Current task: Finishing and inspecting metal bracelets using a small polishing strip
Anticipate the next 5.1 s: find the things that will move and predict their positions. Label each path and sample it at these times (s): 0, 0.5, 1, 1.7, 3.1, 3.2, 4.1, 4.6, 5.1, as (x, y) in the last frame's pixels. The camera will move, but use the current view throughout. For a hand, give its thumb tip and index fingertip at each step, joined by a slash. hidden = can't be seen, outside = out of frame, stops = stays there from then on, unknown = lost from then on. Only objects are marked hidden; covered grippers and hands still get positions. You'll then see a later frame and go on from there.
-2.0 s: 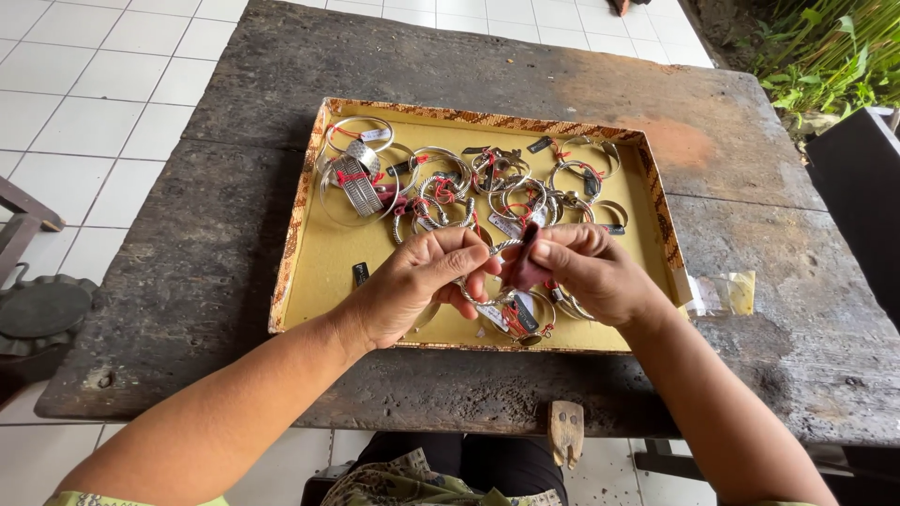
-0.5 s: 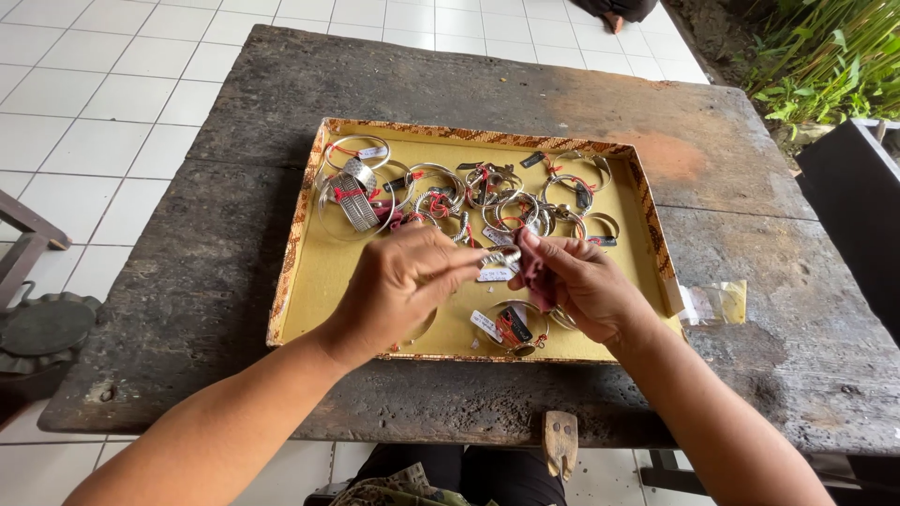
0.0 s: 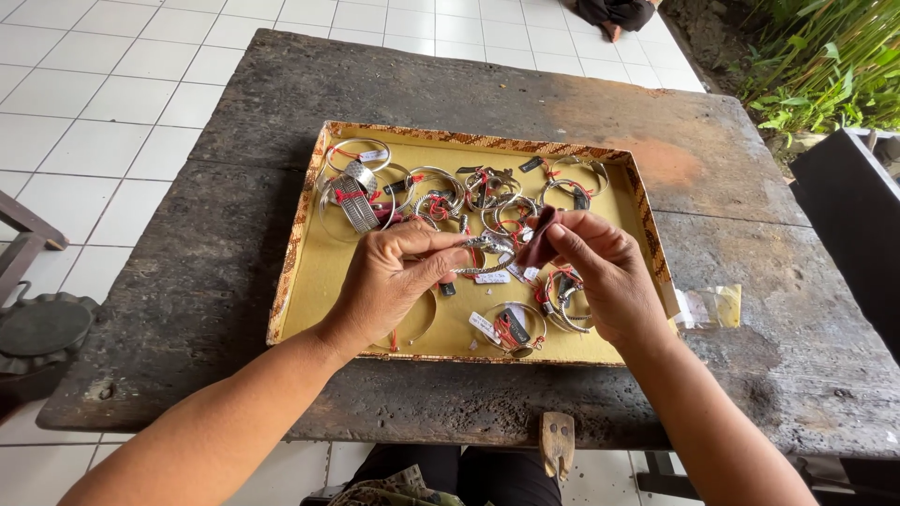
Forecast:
twisted silver bracelet: (485, 256) (491, 263) (489, 258) (485, 261) (493, 287) (492, 296) (490, 286) (485, 265) (499, 283)
maroon polishing cloth: (540, 242) (515, 245) (505, 252) (497, 263) (513, 309) (508, 316) (511, 310) (503, 294) (505, 264)
left hand: (466, 256)/(468, 238) (482, 274)/(487, 256) (486, 268)/(489, 255) (484, 264)/(491, 249) (487, 290)/(491, 284) (492, 295)/(494, 294) (487, 296)/(489, 288) (476, 262)/(478, 268) (495, 291)/(498, 296)
right hand: (537, 226)/(528, 224) (509, 263)/(496, 252) (513, 254)/(506, 237) (490, 277)/(490, 264) (529, 288)/(524, 300) (513, 296)/(513, 310) (518, 283)/(519, 308) (503, 269)/(500, 288) (509, 270)/(509, 262)

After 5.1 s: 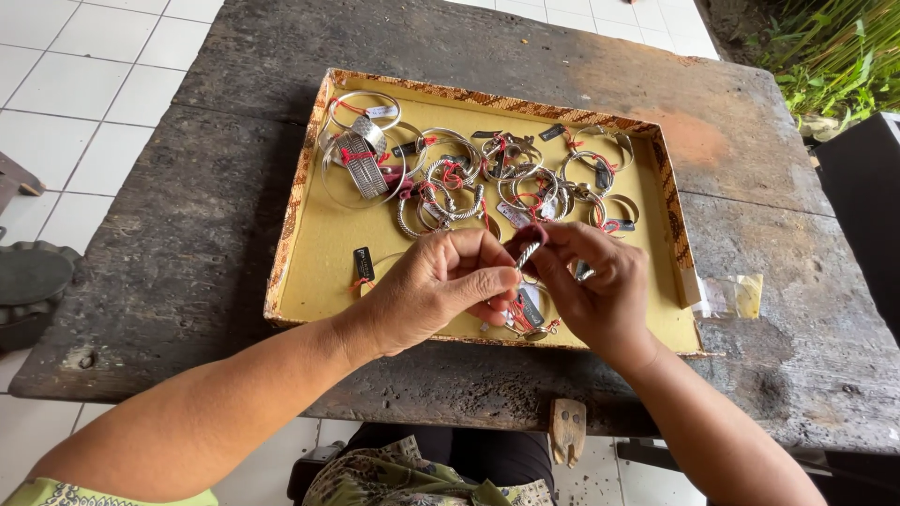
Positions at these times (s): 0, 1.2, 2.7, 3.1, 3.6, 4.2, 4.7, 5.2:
twisted silver bracelet: (520, 264) (516, 271) (517, 272) (522, 263) (521, 275) (507, 284) (510, 282) (520, 276)
maroon polishing cloth: (526, 243) (535, 228) (514, 254) (518, 256) (519, 254) (529, 306) stops
left hand: (518, 274)/(518, 278) (518, 272)/(513, 278) (520, 286)/(515, 282) (516, 284)/(513, 283) (528, 293)/(520, 288) (505, 270)/(508, 281) (511, 274)/(514, 282) (505, 281)/(510, 285)
right hand: (531, 250)/(531, 241) (523, 246)/(517, 234) (523, 250)/(518, 237) (527, 253)/(522, 239) (527, 257)/(523, 243) (546, 283)/(543, 284) (536, 270)/(532, 277) (550, 280)/(542, 287)

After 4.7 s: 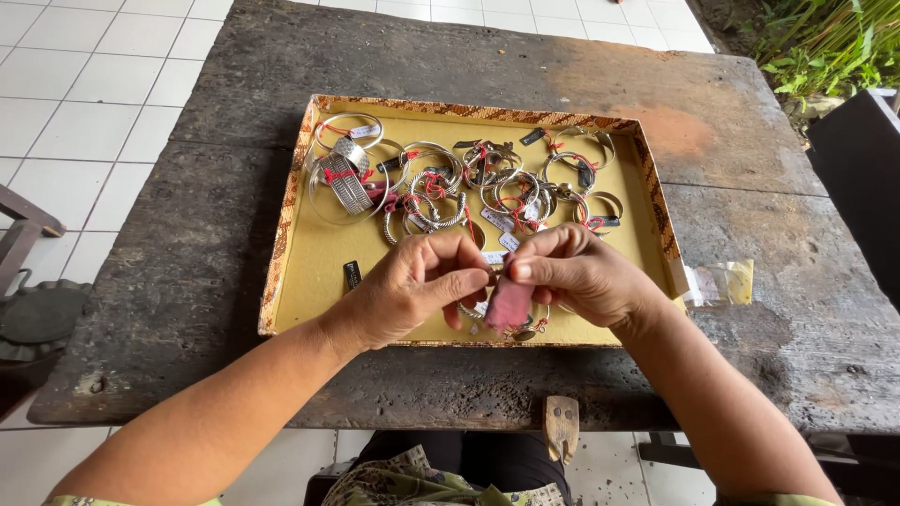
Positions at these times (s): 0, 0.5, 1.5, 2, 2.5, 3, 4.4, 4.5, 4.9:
twisted silver bracelet: (492, 285) (498, 279) (502, 286) (497, 270) (494, 279) (480, 245) (497, 269) (491, 269) (498, 265)
maroon polishing cloth: (510, 301) (507, 307) (514, 301) (508, 295) (506, 304) (503, 268) (526, 225) (534, 229) (498, 252)
left hand: (488, 278)/(494, 285) (481, 284)/(488, 288) (495, 292)/(494, 300) (476, 266)/(484, 280) (485, 275)/(488, 289) (448, 231)/(458, 235) (501, 279)/(502, 286) (501, 284)/(502, 291) (497, 280)/(492, 289)
right hand: (519, 273)/(516, 279) (529, 281)/(523, 288) (529, 276)/(524, 280) (523, 273)/(519, 279) (502, 281)/(504, 293) (517, 256)/(500, 246) (498, 250)/(486, 240) (510, 264)/(488, 249) (504, 249)/(497, 235)

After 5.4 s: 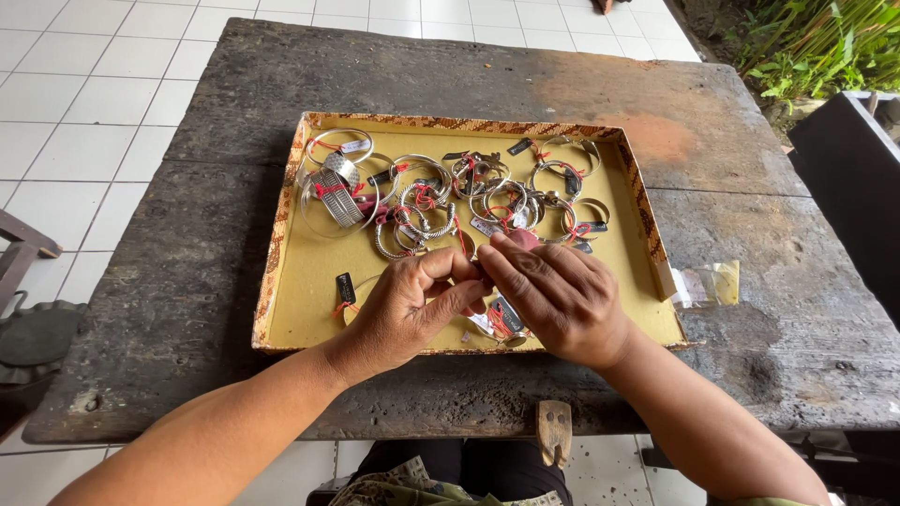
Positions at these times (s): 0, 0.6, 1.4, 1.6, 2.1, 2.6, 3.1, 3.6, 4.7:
twisted silver bracelet: (482, 271) (466, 256) (468, 268) (471, 275) (475, 277) (477, 289) (479, 286) (482, 272) (477, 235)
maroon polishing cloth: (520, 240) (482, 284) (497, 302) (500, 302) (508, 305) (493, 313) (506, 309) (509, 298) (489, 259)
left hand: (485, 286)/(485, 293) (438, 234)/(457, 251) (455, 238)/(465, 261) (457, 249)/(465, 273) (458, 261)/(464, 282) (472, 272)/(469, 294) (466, 277)/(465, 295) (463, 263)/(471, 286) (461, 265)/(433, 213)
right hand: (499, 268)/(478, 256) (500, 270)/(492, 275) (490, 284)/(494, 295) (493, 282)/(497, 297) (507, 288)/(509, 304) (485, 299)/(491, 311) (507, 293)/(513, 307) (496, 278)/(490, 296) (493, 253)/(483, 261)

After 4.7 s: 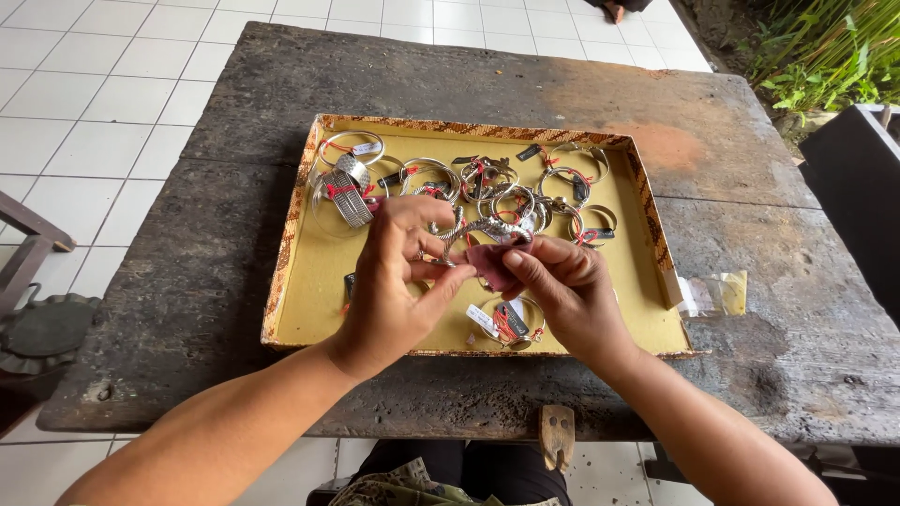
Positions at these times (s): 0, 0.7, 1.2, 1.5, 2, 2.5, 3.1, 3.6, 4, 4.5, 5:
twisted silver bracelet: (482, 239) (500, 251) (516, 268) (504, 263) (507, 267) (527, 274) (508, 273) (486, 263) (522, 283) (512, 278) (491, 277)
maroon polishing cloth: (494, 263) (494, 250) (486, 254) (495, 240) (495, 243) (490, 260) (481, 255) (487, 258) (478, 264) (487, 270) (496, 257)
left hand: (466, 268)/(439, 216) (492, 292)/(490, 278) (504, 305)/(501, 302) (508, 306)/(497, 295) (501, 318)/(488, 314) (497, 313)/(492, 323) (500, 315)/(486, 311) (492, 305)/(484, 295) (503, 329)/(507, 332) (513, 336)/(493, 325) (506, 318)/(495, 305)
right hand: (498, 257)/(488, 265) (508, 239)/(500, 254) (484, 249)/(480, 249) (523, 242)/(515, 229) (511, 240)/(505, 243) (518, 267)/(502, 264) (493, 255)/(489, 250) (509, 246)/(503, 232) (478, 248)/(477, 266) (511, 266)/(502, 248) (500, 255)/(500, 244)

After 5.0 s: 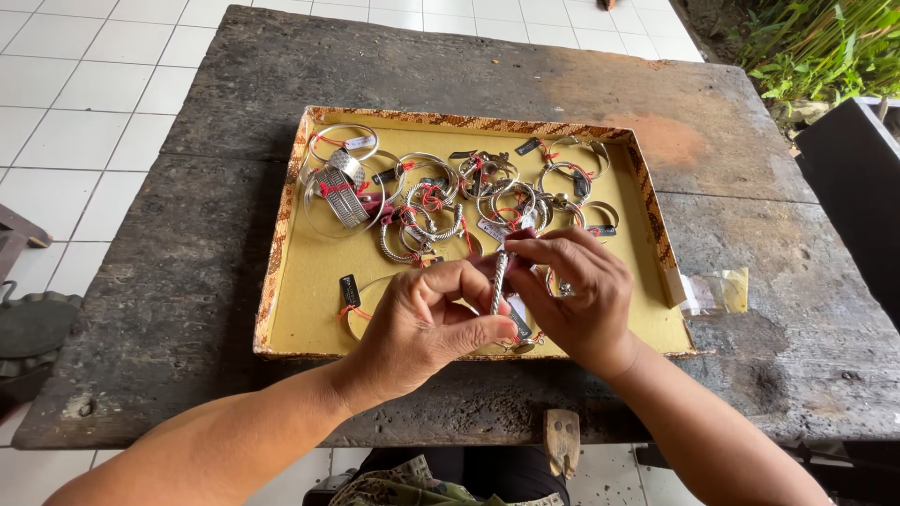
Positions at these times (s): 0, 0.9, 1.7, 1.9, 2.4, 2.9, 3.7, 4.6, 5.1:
twisted silver bracelet: (499, 281) (496, 276) (513, 271) (534, 283) (512, 282) (493, 282) (489, 269) (498, 273) (499, 264)
left hand: (516, 325)/(503, 311) (507, 319)/(497, 308) (511, 325)/(499, 317) (513, 332)/(514, 334) (523, 336)/(511, 327) (503, 307)/(492, 307) (494, 292)/(488, 289) (505, 311)/(498, 302) (500, 300)/(494, 294)
right hand: (508, 258)/(508, 247) (508, 265)/(508, 255) (488, 258)/(489, 256) (486, 272)/(484, 272) (501, 261)/(504, 256) (497, 271)/(503, 260) (514, 257)/(507, 249) (516, 253)/(511, 256) (516, 245)/(514, 228)

